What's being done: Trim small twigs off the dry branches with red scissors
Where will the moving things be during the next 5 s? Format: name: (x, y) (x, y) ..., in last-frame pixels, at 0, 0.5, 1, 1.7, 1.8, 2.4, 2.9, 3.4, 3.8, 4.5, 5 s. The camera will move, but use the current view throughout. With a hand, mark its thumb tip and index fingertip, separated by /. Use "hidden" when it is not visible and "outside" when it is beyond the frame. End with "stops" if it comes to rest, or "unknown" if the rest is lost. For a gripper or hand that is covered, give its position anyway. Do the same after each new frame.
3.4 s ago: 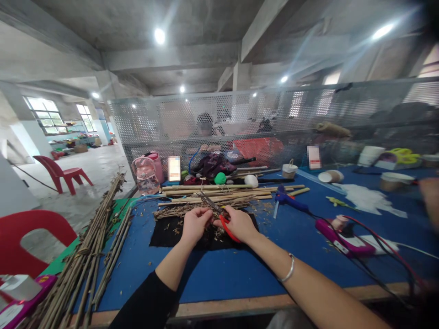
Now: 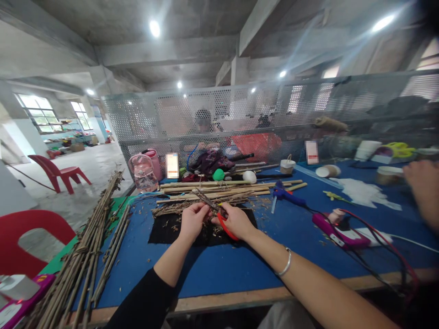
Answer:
red and yellow handled scissors: (219, 212) (219, 212) (219, 212) (218, 212) (218, 212) (218, 212) (218, 213) (219, 213) (218, 213) (219, 214) (232, 203)
thin dry branch: (205, 202) (204, 202) (205, 203) (204, 203) (204, 202) (204, 202) (203, 203) (203, 203) (203, 203) (202, 203) (195, 200)
left hand: (211, 206)/(211, 207) (207, 204)/(209, 206) (211, 207)/(211, 208) (208, 205)/(206, 208) (209, 205)/(207, 207) (208, 204)/(208, 207) (206, 202)/(206, 204) (207, 204)/(209, 207) (206, 204)/(208, 207) (205, 204)/(208, 209) (197, 205)/(194, 202)
right hand: (213, 218)/(220, 214) (213, 219)/(220, 212) (213, 219)/(220, 212) (213, 219)/(220, 213) (213, 219)/(220, 214) (213, 219)/(219, 211) (212, 218)/(220, 216) (213, 219)/(219, 213) (213, 219)/(219, 216) (213, 222)/(220, 218) (233, 207)/(234, 207)

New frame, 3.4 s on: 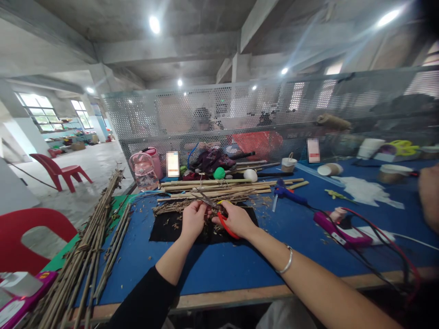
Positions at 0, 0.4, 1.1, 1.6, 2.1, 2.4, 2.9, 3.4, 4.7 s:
red and yellow handled scissors: (219, 211) (219, 211) (220, 212) (233, 202) (232, 201) (234, 198) (233, 200) (234, 202) (226, 209)
thin dry branch: (204, 201) (204, 201) (203, 202) (196, 198) (179, 195) hidden hidden hidden hidden
long thin dry branch: hidden hidden hidden hidden hidden hidden hidden (206, 203) (218, 226)
left hand: (208, 202)/(210, 205) (207, 202)/(209, 205) (206, 202)/(209, 207) (198, 203)/(195, 200) (180, 196)/(177, 193) (179, 219)/(170, 223) (206, 211)/(200, 199) (208, 203)/(207, 206) (215, 207)/(219, 209)
right hand: (214, 217)/(220, 211) (214, 217)/(220, 215) (214, 221)/(221, 216) (234, 205)/(235, 205) (240, 206)/(237, 204) (240, 204)/(237, 200) (230, 205)/(230, 201) (231, 208)/(232, 205) (220, 218)/(226, 216)

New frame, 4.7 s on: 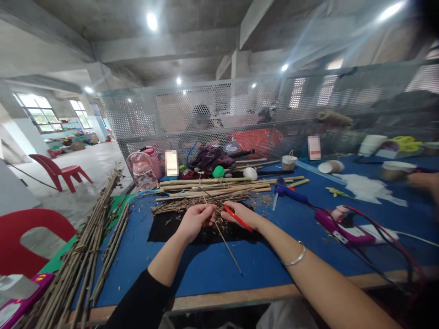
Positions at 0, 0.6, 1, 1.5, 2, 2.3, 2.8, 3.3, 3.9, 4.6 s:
left hand: (214, 207)/(218, 208) (219, 214)/(223, 218) (219, 214)/(222, 218) (218, 213)/(220, 218) (218, 213)/(216, 221) (219, 212)/(215, 221) (217, 210)/(215, 219) (216, 210)/(214, 218) (216, 209)/(216, 213) (215, 208)/(214, 214)

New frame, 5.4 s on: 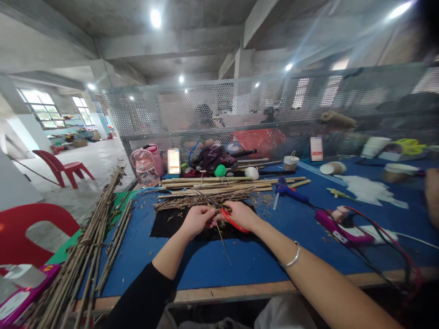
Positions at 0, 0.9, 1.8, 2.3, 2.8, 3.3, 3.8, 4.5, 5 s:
left hand: (218, 209)/(217, 218) (218, 207)/(218, 212) (216, 206)/(213, 217) (214, 204)/(214, 209) (214, 204)/(214, 210) (217, 207)/(217, 213) stops

